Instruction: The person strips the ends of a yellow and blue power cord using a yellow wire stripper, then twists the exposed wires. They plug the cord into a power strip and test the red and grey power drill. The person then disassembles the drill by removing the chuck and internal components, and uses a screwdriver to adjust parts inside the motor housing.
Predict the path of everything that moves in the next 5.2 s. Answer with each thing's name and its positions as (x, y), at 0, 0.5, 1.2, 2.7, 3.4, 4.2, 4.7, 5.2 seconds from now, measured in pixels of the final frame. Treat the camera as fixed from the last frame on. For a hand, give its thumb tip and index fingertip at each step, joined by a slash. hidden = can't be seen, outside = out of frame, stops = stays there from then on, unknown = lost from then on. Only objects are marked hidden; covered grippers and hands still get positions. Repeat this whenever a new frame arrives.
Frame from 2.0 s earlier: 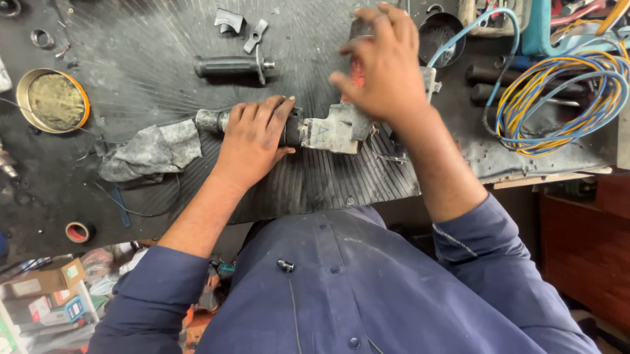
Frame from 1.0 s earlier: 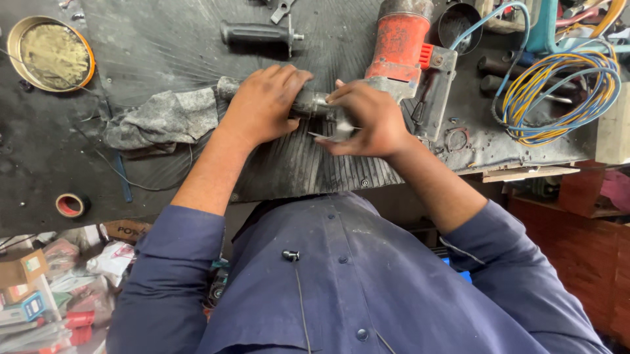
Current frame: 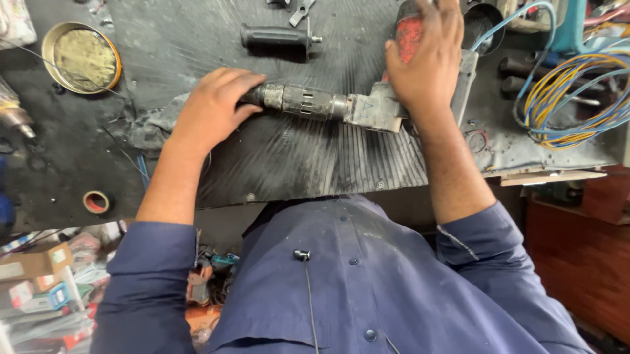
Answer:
red and grey power drill: (379, 106) (377, 107) (374, 105) (374, 158) (346, 147) (344, 151) (341, 146) (329, 138)
left hand: (260, 112)/(260, 77) (276, 127)/(264, 84) (278, 113)/(268, 72) (395, 204)/(389, 162) (352, 123)/(337, 121) (320, 183)/(312, 115) (299, 174)/(300, 107) (301, 153)/(248, 107)
right hand: (393, 46)/(424, 5) (390, 44)/outside (290, 134)/(290, 71) (320, 186)/(339, 128) (318, 178)/(306, 121) (307, 177)/(302, 106) (307, 173)/(297, 102) (300, 168)/(296, 105)

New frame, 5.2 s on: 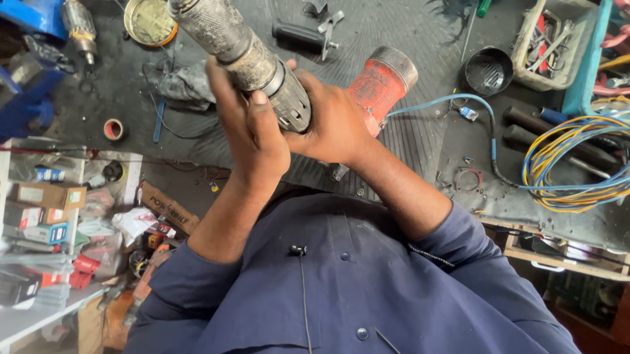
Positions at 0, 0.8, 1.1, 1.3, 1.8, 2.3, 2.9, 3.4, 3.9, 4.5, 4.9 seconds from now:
red and grey power drill: (303, 106) (273, 88) (273, 88) (281, 94) (294, 103) (325, 125) (309, 165) (285, 157) (279, 165) (273, 161) (281, 159)
left hand: (263, 94)/(234, 47) (224, 71)/(163, 14) (212, 72)/(173, 16) (207, 76)/(185, 31) (209, 103)/(221, 99) (223, 98)/(232, 98) (170, 149)/(217, 82) (108, 113)/(134, 97) (79, 129)/(101, 116) (94, 130)/(117, 120) (106, 117)/(128, 107)
right hand: (276, 133)/(287, 77) (264, 123)/(276, 65) (261, 121)/(269, 70) (262, 122)/(271, 72) (271, 130)/(280, 82) (294, 148)/(311, 108) (263, 169)/(291, 134) (244, 175)/(264, 125) (205, 189)/(202, 157) (211, 186)/(207, 161) (221, 182)/(207, 158)

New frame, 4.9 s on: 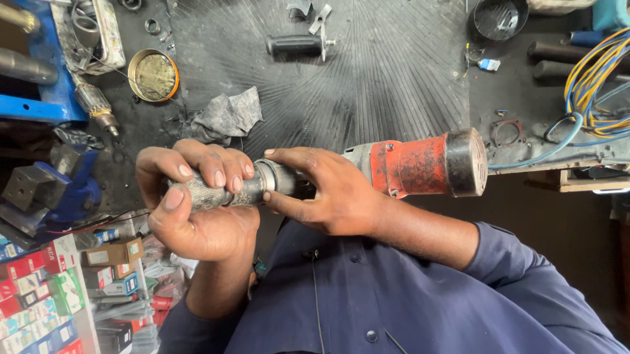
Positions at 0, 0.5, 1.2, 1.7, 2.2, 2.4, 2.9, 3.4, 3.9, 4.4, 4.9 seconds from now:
red and grey power drill: (330, 175) (333, 164) (356, 168) (351, 175) (347, 187) (348, 189) (349, 187) (356, 164) (366, 119) (352, 106) (352, 104)
short curved piece of wire: hidden hidden hidden hidden (303, 179) (303, 179) (314, 152) (319, 158) (324, 164) (329, 171) hidden
left hand: (175, 192)/(187, 175) (198, 186)/(203, 169) (220, 189)/(221, 169) (208, 197)/(214, 176) (207, 222)/(217, 196) (213, 237)/(219, 204) (241, 243)/(266, 166) (284, 172)/(294, 135) (307, 116)/(300, 111) (308, 172)/(303, 166) (285, 158)/(287, 155)
right hand: (278, 210)/(264, 195) (285, 190)/(285, 174) (305, 176)/(306, 161) (304, 199)/(302, 169) (305, 182)/(307, 171) (312, 172)/(309, 169) (323, 143)/(318, 141) (311, 192)/(306, 117) (340, 155)/(329, 99) (330, 143)/(321, 92) (328, 140)/(319, 90)

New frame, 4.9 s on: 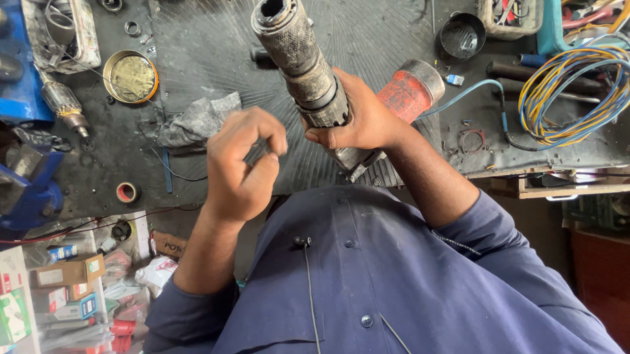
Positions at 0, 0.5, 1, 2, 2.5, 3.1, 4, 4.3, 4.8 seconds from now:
red and grey power drill: (335, 106) (334, 107) (338, 142) (351, 141) (355, 144) (366, 127) (373, 124) (372, 121) (367, 122)
left hand: (273, 152)/(275, 149) (278, 117)/(260, 80) (293, 110)/(265, 76) (225, 136)/(211, 121) (377, 184)/(362, 110) (418, 155)/(392, 89) (411, 159)/(399, 85) (409, 161)/(396, 87) (405, 163)/(391, 84)
right hand: (312, 139)/(304, 92) (311, 141)/(304, 92) (314, 174)/(330, 118) (380, 175)/(429, 120) (371, 170)/(400, 127) (391, 156)/(424, 76) (492, 2)/outside outside outside

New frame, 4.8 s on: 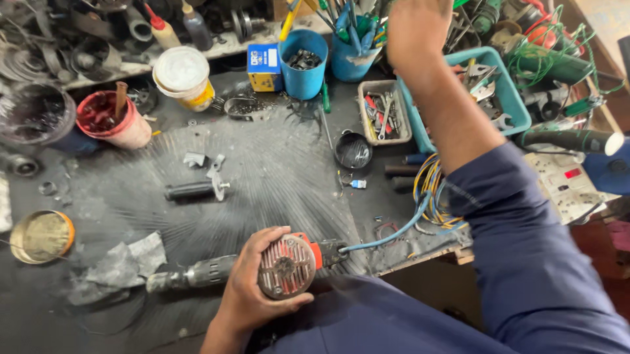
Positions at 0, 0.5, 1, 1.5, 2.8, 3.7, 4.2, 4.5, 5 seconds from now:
red and grey power drill: (264, 267) (252, 292) (263, 304) (251, 316) (243, 287) (249, 281) (249, 282) (247, 293) (244, 298)
long green-handled screwdriver: hidden hidden (257, 207) (265, 207) (268, 211) (281, 211) (304, 228) (296, 215) (289, 219)
left hand: (309, 297)/(279, 230) (280, 273)/(269, 217) (285, 237)/(288, 223) (286, 238)/(293, 224) (290, 241)/(297, 226) (292, 242)/(293, 237) (290, 247)/(292, 240) (296, 245)/(297, 239) (292, 243)/(300, 235)

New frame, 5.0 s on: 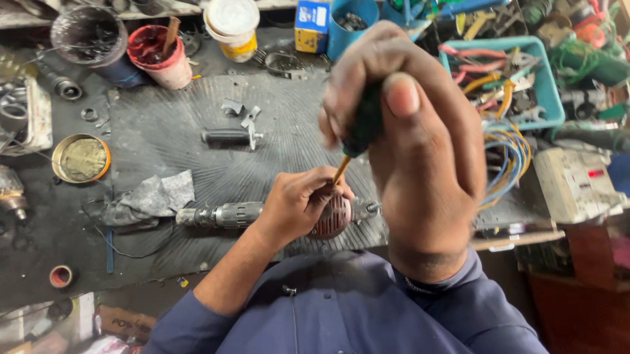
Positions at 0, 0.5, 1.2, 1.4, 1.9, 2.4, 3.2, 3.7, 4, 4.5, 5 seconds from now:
red and grey power drill: (300, 214) (293, 225) (294, 227) (296, 223) (300, 222) (299, 221) (301, 222) stops
long green-handled screwdriver: (354, 146) (378, 164) (382, 148) (369, 155) (369, 157) (371, 159) (380, 157) (363, 152) (366, 152) (363, 146) (380, 152)
left hand: (331, 187)/(341, 180) (344, 195)/(348, 193) (341, 192)/(347, 189) (340, 190)/(347, 189) (330, 196)/(343, 194) (333, 194)/(340, 193) (330, 197)/(343, 181) (328, 186)/(346, 175) (348, 188)/(349, 171) (338, 188)/(356, 174) (336, 192)/(341, 181)
right hand: (402, 116)/(366, 170) (442, 111)/(387, 149) (455, 76)/(389, 139) (453, 162)/(381, 151) (432, 177)/(383, 128) (487, 142)/(362, 143) (486, 100)/(378, 184) (330, 184)/(339, 147) (342, 178)/(356, 159) (356, 171)/(351, 151) (342, 189)/(335, 147)

